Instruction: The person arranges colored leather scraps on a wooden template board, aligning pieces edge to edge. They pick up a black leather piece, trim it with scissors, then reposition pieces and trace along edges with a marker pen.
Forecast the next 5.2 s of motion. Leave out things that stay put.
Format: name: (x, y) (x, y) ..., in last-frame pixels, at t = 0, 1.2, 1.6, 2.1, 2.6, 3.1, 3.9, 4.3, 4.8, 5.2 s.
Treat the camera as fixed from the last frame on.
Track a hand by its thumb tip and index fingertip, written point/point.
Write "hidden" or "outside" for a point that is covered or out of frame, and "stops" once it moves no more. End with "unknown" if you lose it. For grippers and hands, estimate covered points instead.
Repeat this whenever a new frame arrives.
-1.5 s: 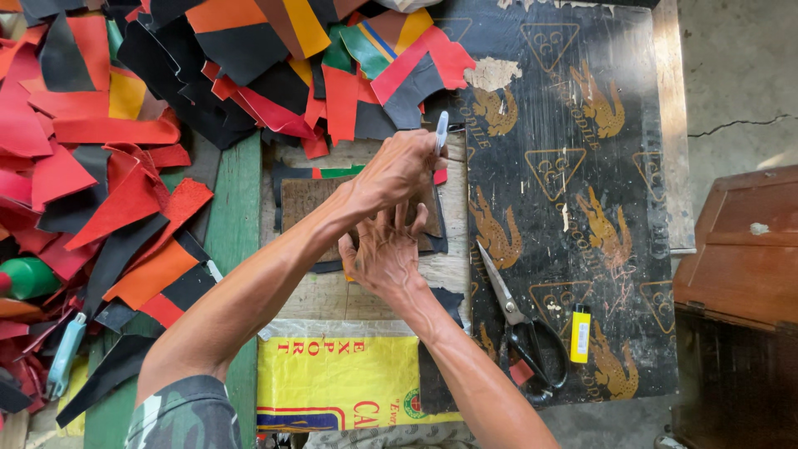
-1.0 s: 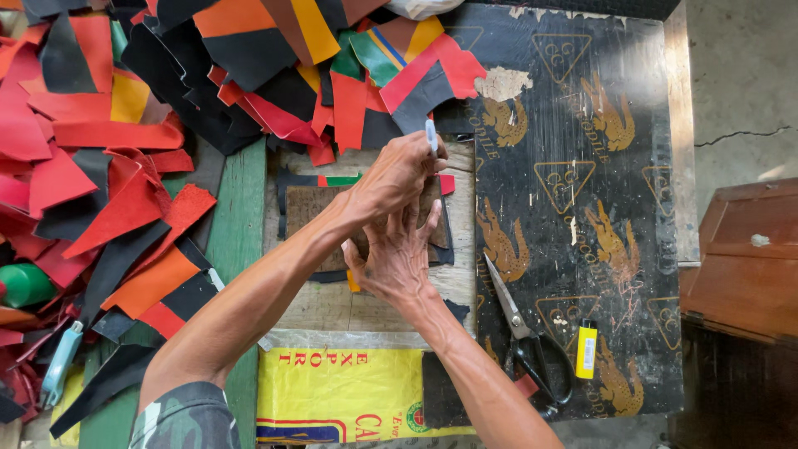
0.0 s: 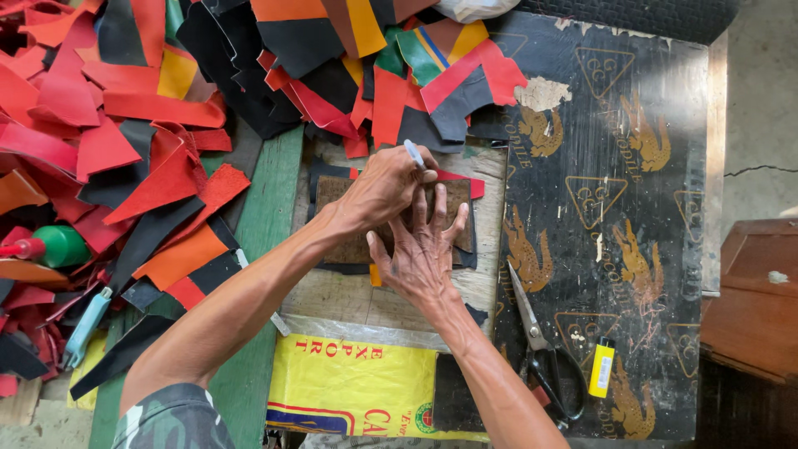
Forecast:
white marker pen: (415, 156) (462, 166) (293, 147) (300, 161) (317, 133) (319, 149) (341, 168) (338, 164) (325, 162) (335, 160)
left hand: (430, 175)/(430, 168) (436, 170)/(440, 167) (329, 156)/(333, 156) (329, 171)/(328, 172) (331, 167)/(323, 164) (328, 165)/(322, 164) (345, 174)/(339, 176) (353, 172)/(348, 172) (327, 170)/(327, 165) (355, 172)/(351, 168)
right hand: (371, 239)/(389, 197) (375, 241)/(392, 197) (379, 240)/(388, 191) (385, 244)/(368, 189) (360, 241)/(365, 191) (359, 241)/(359, 191) (356, 242)/(358, 192) (356, 243)/(358, 192) (354, 242)/(358, 192) (354, 245)/(366, 191)

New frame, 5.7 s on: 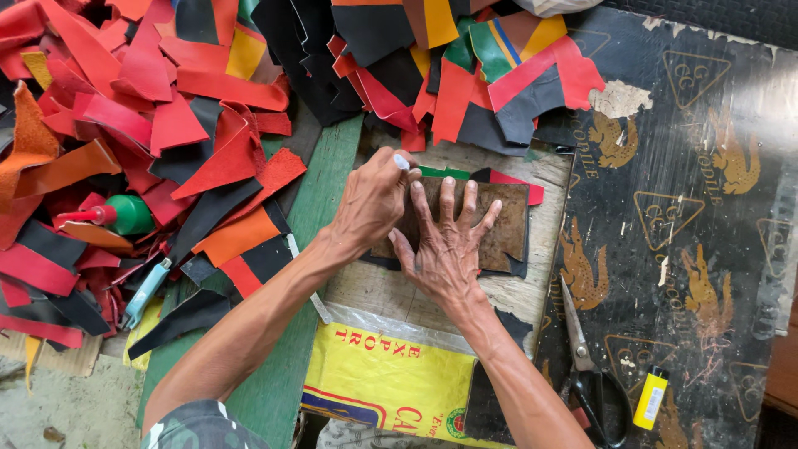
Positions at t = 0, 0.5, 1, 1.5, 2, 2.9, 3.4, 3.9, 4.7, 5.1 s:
white marker pen: (401, 163) (410, 165) (471, 163) (431, 148) (342, 170) (346, 252) (337, 250) (387, 157) (339, 206) (350, 217)
left hand: (413, 171)/(411, 165) (415, 177)/(413, 169) (470, 178)/(465, 168) (449, 161)/(454, 152) (365, 170)/(360, 161) (364, 235)/(364, 226) (360, 247)/(357, 237) (385, 186)/(373, 183) (358, 223)/(354, 212) (367, 232)/(359, 224)
right hand: (393, 237)/(415, 185) (392, 239)/(415, 187) (391, 245)/(423, 183) (391, 238)/(419, 184) (397, 228)/(396, 180) (389, 232)/(394, 178) (391, 230)/(396, 177) stops

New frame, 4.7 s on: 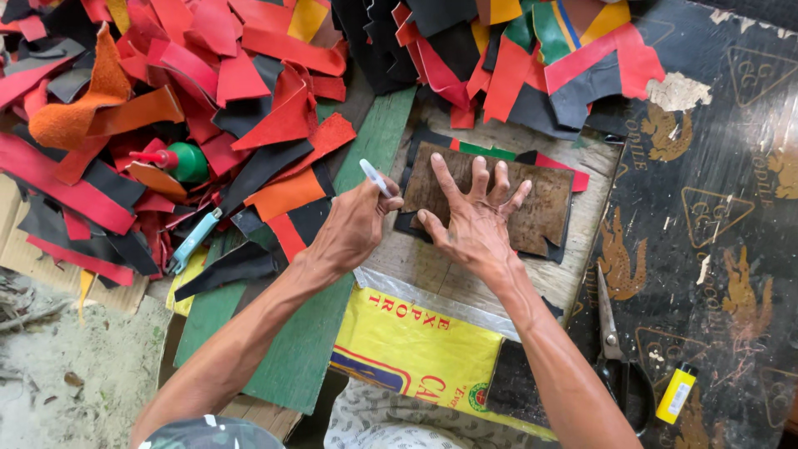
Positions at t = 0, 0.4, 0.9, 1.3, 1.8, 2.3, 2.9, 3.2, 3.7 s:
white marker pen: (377, 180) (386, 191) (421, 191) (400, 205) (397, 212) (407, 203) (407, 194) (413, 189) (410, 186)
left hand: (393, 197)/(390, 186) (401, 208)/(394, 199) (420, 205)/(417, 198) (409, 213)/(411, 205) (406, 226)/(406, 215) (408, 217)/(407, 208) (395, 212)/(404, 193) (400, 208)/(403, 192) (402, 215)/(412, 202)

